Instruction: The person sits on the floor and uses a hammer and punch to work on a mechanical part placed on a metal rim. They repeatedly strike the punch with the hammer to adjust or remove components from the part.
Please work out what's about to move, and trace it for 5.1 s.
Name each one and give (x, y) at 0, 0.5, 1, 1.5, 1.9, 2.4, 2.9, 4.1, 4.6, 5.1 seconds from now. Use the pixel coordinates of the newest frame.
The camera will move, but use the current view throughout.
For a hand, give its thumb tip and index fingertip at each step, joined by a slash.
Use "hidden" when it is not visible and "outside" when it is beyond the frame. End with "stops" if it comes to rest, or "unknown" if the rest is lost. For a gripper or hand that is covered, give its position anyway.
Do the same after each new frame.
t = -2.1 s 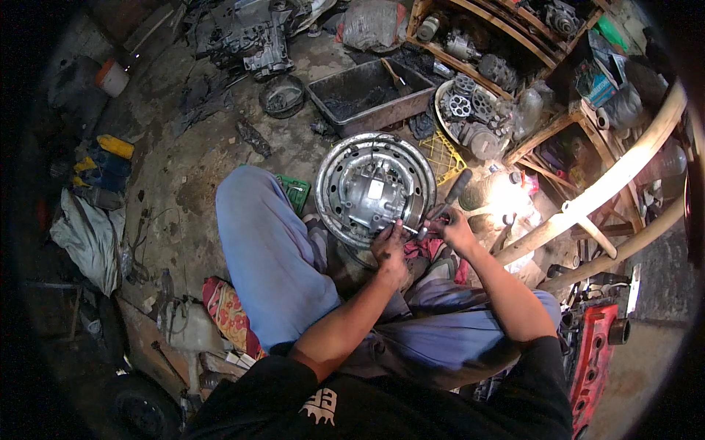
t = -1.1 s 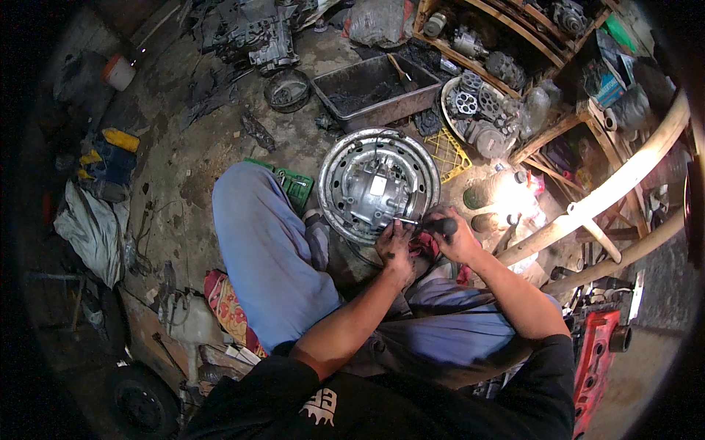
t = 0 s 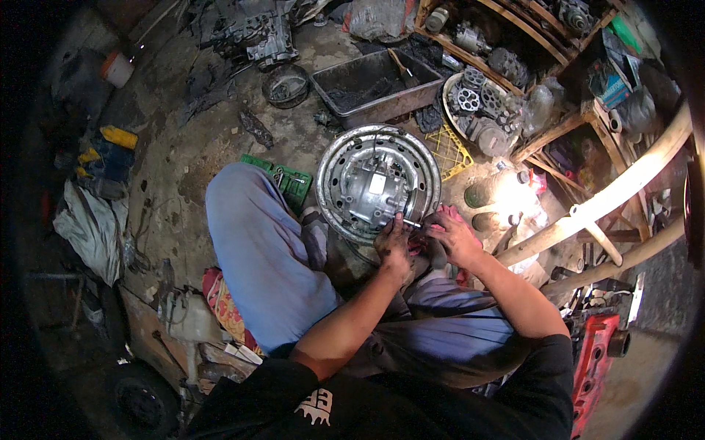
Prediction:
ratchet wrench with black handle: (434, 244) (435, 234) (442, 209) (445, 201) (441, 194) stops
right hand: (434, 243)/(429, 232) (432, 241)/(427, 220) (434, 227)/(439, 215) (431, 228)/(433, 213) (430, 209)/(435, 206) (431, 209)/(433, 201) (432, 203)/(435, 200) (445, 189)/(446, 190) (444, 182)/(441, 185) (440, 181)/(437, 190)

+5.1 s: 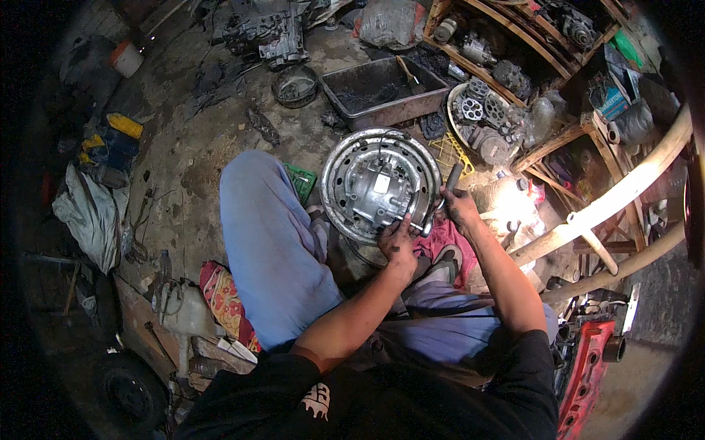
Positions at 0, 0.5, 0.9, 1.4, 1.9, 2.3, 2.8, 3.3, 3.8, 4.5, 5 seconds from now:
ratchet wrench with black handle: (443, 199) (444, 192) (431, 254) (438, 223) (443, 204) (437, 201) (442, 188) (442, 196) (435, 238) (446, 200) (439, 236)
right hand: (442, 186)/(438, 195) (441, 183)/(442, 186) (433, 260)/(426, 244) (433, 236)/(436, 218) (434, 220)/(439, 210) (430, 210)/(432, 217) (431, 208)/(434, 202) (435, 201)/(433, 206) (438, 242)/(433, 226) (431, 227)/(435, 216) (433, 236)/(430, 221)

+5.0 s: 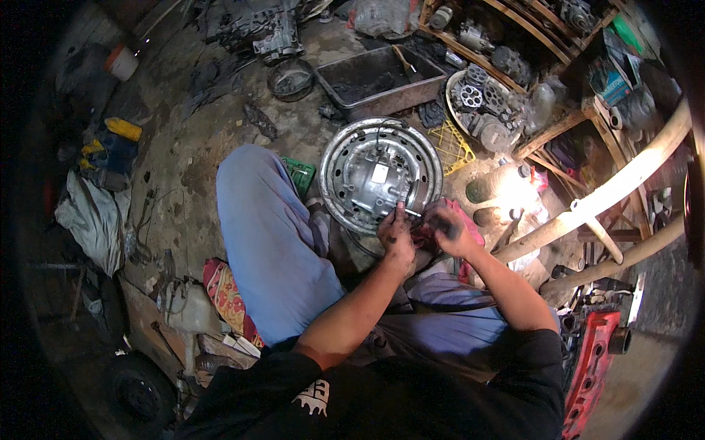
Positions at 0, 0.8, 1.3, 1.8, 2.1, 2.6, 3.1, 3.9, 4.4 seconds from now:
ratchet wrench with black handle: (441, 225) (447, 187) (448, 185) (456, 223) (513, 208) (503, 213) (500, 212) (461, 181) (391, 135)
left hand: (400, 203)/(407, 209) (395, 202)/(405, 210) (399, 200)/(405, 204) (398, 203)/(405, 205) (397, 205)/(402, 207) (398, 208)/(405, 210) (393, 206)/(399, 208) (411, 211)/(418, 177) (397, 177)/(394, 157)
right hand: (435, 226)/(431, 211) (432, 205)/(435, 200) (436, 200)/(441, 196) (455, 234)/(454, 217) (490, 211)/(494, 207) (480, 217)/(483, 217) (477, 215)/(482, 217) (441, 187)/(439, 185) (411, 207)/(405, 213)

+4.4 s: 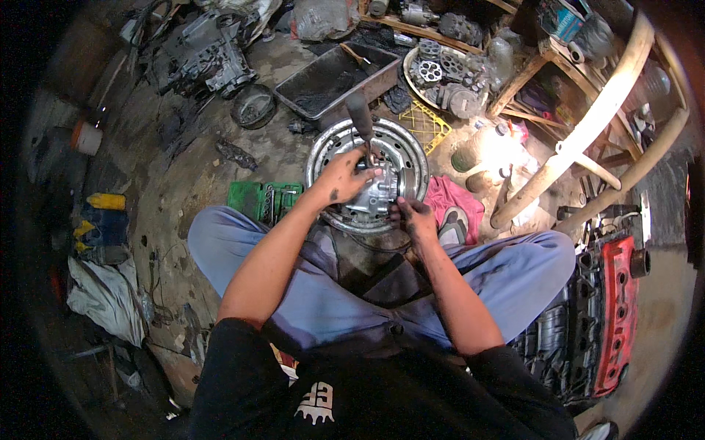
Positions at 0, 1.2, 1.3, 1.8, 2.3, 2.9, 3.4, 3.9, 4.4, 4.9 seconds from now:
left hand: (382, 173)/(374, 154) (374, 178)/(357, 162) (374, 178)/(357, 162) (373, 179)/(358, 164) (372, 179)/(356, 165) stops

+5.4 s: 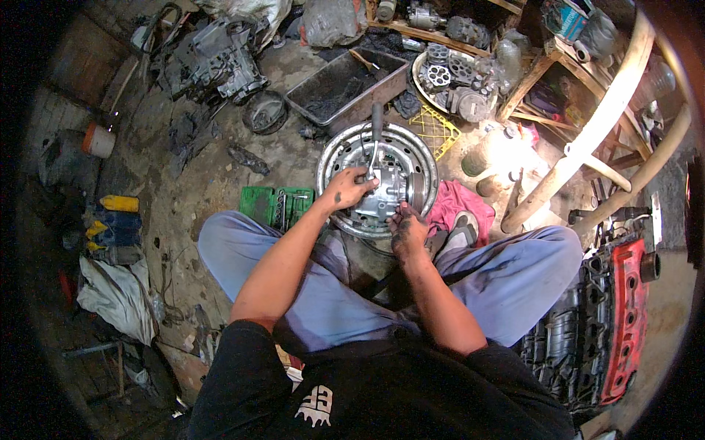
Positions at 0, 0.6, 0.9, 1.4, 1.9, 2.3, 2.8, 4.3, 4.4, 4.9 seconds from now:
ratchet wrench with black handle: (376, 141) (376, 143) (378, 142) (378, 144) (382, 145) (380, 146) (380, 146) (367, 133) (346, 114) (223, 120)
left hand: (380, 182)/(364, 172) (379, 183)/(364, 174) (380, 182)/(365, 176) (379, 183)/(364, 174) (381, 182)/(366, 174) (380, 182)/(365, 174) (380, 182)/(366, 174) (365, 152)/(367, 163) (337, 129)/(343, 140) (224, 126)/(230, 137)
right hand: (403, 201)/(401, 205) (403, 200)/(400, 205) (404, 200)/(402, 205) (403, 201)/(401, 206) (405, 200)/(401, 204) (404, 200)/(401, 206) (404, 199)/(401, 204) (416, 179)/(422, 176) (412, 169)/(417, 166) (295, 112)/(299, 108)

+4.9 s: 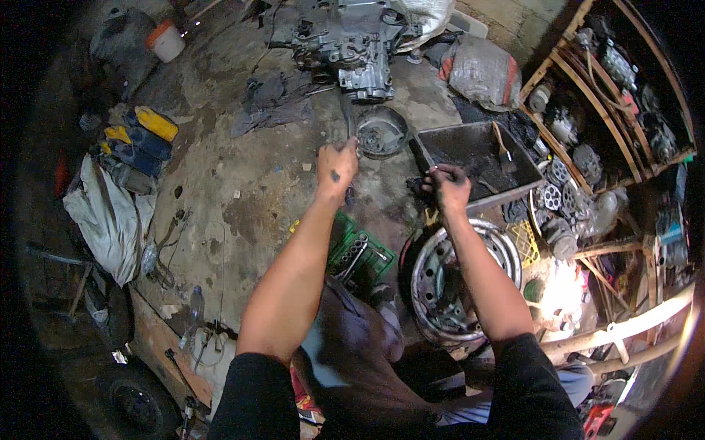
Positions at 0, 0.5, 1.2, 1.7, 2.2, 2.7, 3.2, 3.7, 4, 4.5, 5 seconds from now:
ratchet wrench with black handle: (350, 130) (333, 144) (342, 140) (356, 144) (483, 183) (557, 302) (520, 322) (495, 306) (494, 310) (490, 319) (499, 327)
silver AC compressor with pulley: (475, 299) (475, 299) (475, 299) (475, 299) (475, 299) (475, 299) (475, 302) (461, 288) (462, 292) (465, 298) (485, 295)
round dark metal bowl: (381, 132) (371, 134) (381, 178) (390, 215) stops
left hand: (351, 140)/(347, 153) (343, 148)/(341, 160) (341, 143)/(336, 159) (356, 136)/(345, 152) (459, 206)/(441, 205) (561, 309)/(542, 296) (477, 276)/(450, 252) (451, 263)/(438, 257) (455, 264)/(446, 255) (477, 272)/(461, 268) (498, 275)/(483, 251)
right hand: (431, 169)/(435, 166) (394, 152)/(397, 146) (382, 209)/(385, 212) (390, 250)/(391, 244) (495, 265)/(500, 250) (550, 319)/(574, 296) (520, 306)/(514, 304) (496, 294)/(487, 289) (494, 296)/(486, 291) (491, 304)/(483, 303) (503, 309)/(496, 310)

